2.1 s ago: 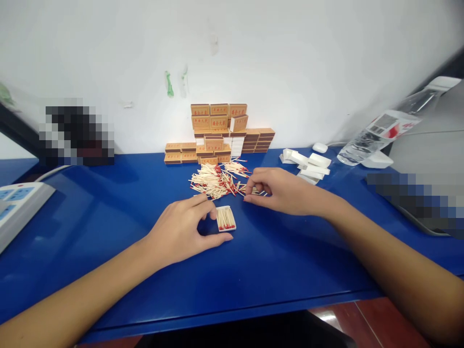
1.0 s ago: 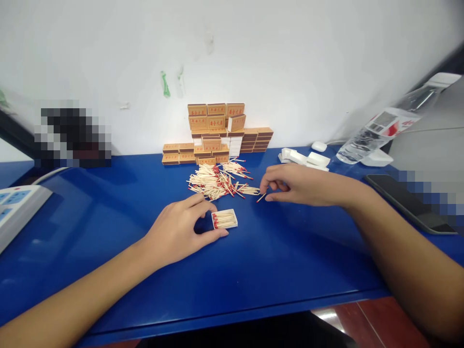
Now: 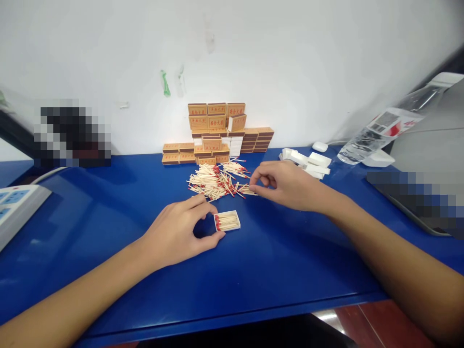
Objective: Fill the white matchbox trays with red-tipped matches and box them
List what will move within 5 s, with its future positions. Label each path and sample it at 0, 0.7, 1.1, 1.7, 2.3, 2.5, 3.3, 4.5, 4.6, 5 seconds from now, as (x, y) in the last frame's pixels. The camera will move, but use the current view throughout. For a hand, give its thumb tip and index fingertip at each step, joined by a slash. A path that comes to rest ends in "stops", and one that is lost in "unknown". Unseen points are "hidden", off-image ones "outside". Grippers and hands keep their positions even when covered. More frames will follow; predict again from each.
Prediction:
red-tipped match: (250, 186) (229, 212) hidden hidden hidden hidden hidden hidden hidden hidden
red-tipped match: hidden hidden hidden (247, 193) (246, 193) (246, 190) (232, 217) stops
left hand: (219, 231)/(217, 220) (230, 248)/(215, 233) (230, 244)/(218, 226) (226, 237)/(218, 219) (226, 231)/(220, 220) stops
right hand: (251, 187)/(254, 190) (235, 215)/(242, 220) (233, 208)/(252, 227) (250, 194)/(254, 190) (251, 197)/(255, 199) (251, 194)/(257, 196) (238, 221)/(241, 219) (239, 216)/(238, 219) stops

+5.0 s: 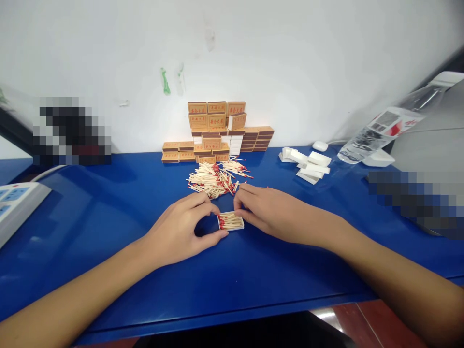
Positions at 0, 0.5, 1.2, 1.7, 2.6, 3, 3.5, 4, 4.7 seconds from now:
right hand: (236, 214)/(240, 216) (229, 217)/(233, 220) (225, 215)/(232, 218) (239, 223)/(241, 226) (231, 227)/(230, 229) (233, 221)/(234, 224) (234, 222)/(235, 226) (232, 221)/(237, 223) (249, 188)/(248, 192)

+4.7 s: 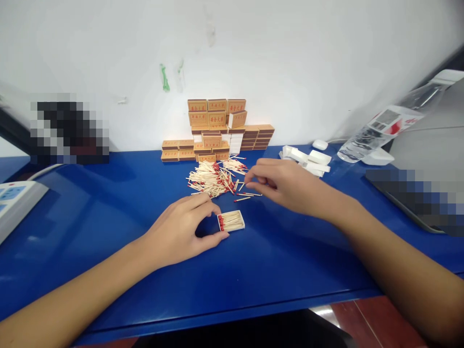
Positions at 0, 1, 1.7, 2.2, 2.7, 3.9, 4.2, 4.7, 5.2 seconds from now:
red-tipped match: (242, 199) (242, 199) (239, 198) (237, 197) (232, 213) hidden hidden hidden hidden
red-tipped match: hidden hidden hidden hidden hidden (234, 196) (227, 217) hidden hidden
left hand: (225, 232)/(220, 219) (223, 231)/(219, 218) (223, 231)/(219, 218) (223, 231)/(218, 219) (224, 231)/(219, 218) (235, 254)/(219, 237) (232, 246)/(220, 239) (231, 238)/(219, 221) (224, 228)/(220, 219)
right hand: (250, 187)/(248, 191) (247, 191)/(251, 196) (240, 197)/(246, 201) (238, 199)/(242, 203) (238, 205)/(243, 209) (238, 198)/(242, 204) (227, 211)/(237, 221) (243, 202)/(256, 217) (250, 185)/(253, 189)

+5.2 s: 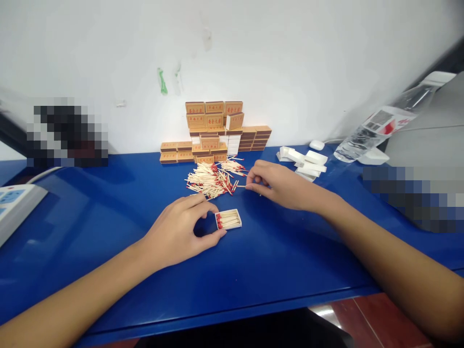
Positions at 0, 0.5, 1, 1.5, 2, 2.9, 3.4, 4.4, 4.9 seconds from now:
red-tipped match: (244, 187) (234, 204) (226, 218) hidden hidden hidden hidden hidden hidden
red-tipped match: (262, 190) (262, 190) (262, 190) (262, 190) (262, 190) (227, 213) hidden hidden hidden
red-tipped match: hidden hidden hidden hidden (234, 186) (234, 186) (234, 186) (238, 193) (222, 221)
left hand: (221, 229)/(217, 219) (221, 229)/(217, 218) (221, 230)/(217, 221) (221, 231)/(218, 221) (222, 233)/(219, 221) (228, 243)/(215, 233) (228, 240)/(217, 224) (223, 238)/(214, 223) (222, 237)/(213, 226)
right hand: (247, 185)/(250, 189) (236, 203)/(238, 206) (226, 219)/(227, 221) (233, 215)/(233, 217) (258, 184)/(256, 184) (225, 210)/(237, 220) (233, 207)/(252, 220) (242, 192)/(244, 196) (224, 218)/(226, 220)

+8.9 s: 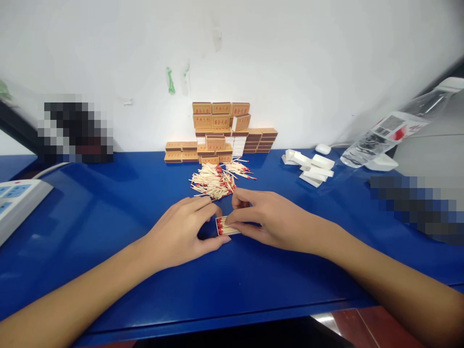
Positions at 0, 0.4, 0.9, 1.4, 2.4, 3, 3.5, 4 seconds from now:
red-tipped match: hidden hidden hidden hidden (244, 175) (245, 178) (243, 187) (236, 226)
left hand: (227, 235)/(219, 221) (227, 235)/(217, 222) (227, 235)/(218, 222) (227, 235)/(218, 222) (234, 252)/(219, 228) (231, 237)/(212, 237) (224, 238)/(227, 212) (225, 235)/(225, 222)
right hand: (234, 223)/(234, 230) (235, 223)/(237, 226) (233, 225)/(236, 227) (233, 229)/(237, 230) (246, 176)/(248, 178) (251, 176)/(251, 177) (250, 191)/(251, 193) (240, 228)/(244, 232)

